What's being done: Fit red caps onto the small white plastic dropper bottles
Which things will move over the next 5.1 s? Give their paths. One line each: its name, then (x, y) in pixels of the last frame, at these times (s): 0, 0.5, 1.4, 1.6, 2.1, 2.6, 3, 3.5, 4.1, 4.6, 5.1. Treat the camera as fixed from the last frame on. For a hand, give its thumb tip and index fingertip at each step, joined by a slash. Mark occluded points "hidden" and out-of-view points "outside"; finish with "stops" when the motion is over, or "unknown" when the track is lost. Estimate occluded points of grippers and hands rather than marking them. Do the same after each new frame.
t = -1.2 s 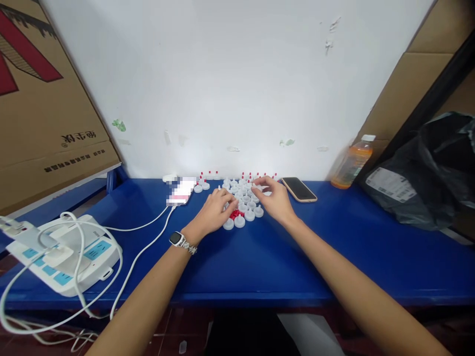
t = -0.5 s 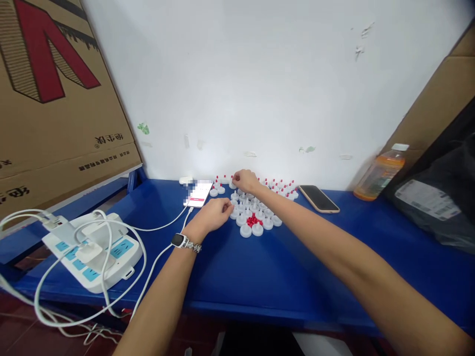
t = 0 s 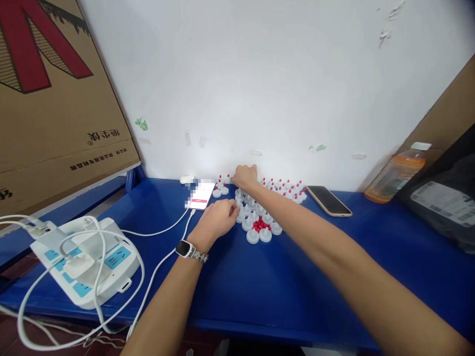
white dropper top with red cap: (232, 180) (252, 191) (292, 198) hidden hidden hidden hidden hidden hidden hidden hidden
white plastic dropper top: (225, 190) (225, 190) (225, 190) (225, 190) (231, 193) (225, 190) (225, 189) (265, 206) (277, 211) (274, 208) hidden
left hand: (239, 208)/(234, 217) (243, 197)/(241, 203) (252, 194)/(250, 206) (266, 214)/(263, 217) (220, 201)/(222, 208) (230, 210)/(232, 202) (229, 207)/(233, 205) (260, 201)/(254, 205) (269, 199)/(268, 214) (265, 198)/(259, 215) (261, 193)/(259, 209)
right hand: (236, 177)/(239, 175) (250, 189)/(248, 187) (286, 197)/(282, 194) (280, 200)/(278, 197) (236, 191)/(234, 193) (234, 197)/(234, 197) (225, 188)/(225, 187) (262, 208)/(257, 205) (276, 211)/(268, 207) (276, 209)/(267, 207) (287, 206)/(280, 203)

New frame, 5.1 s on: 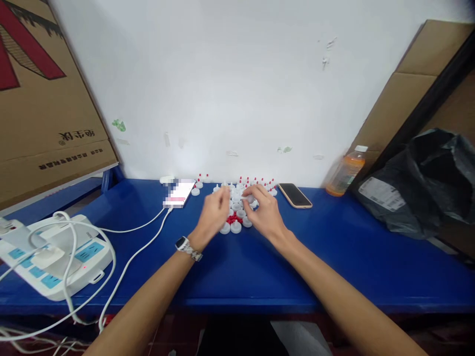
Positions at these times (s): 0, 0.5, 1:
left hand: (226, 188)/(226, 202) (231, 207)/(233, 205) (226, 201)/(228, 204)

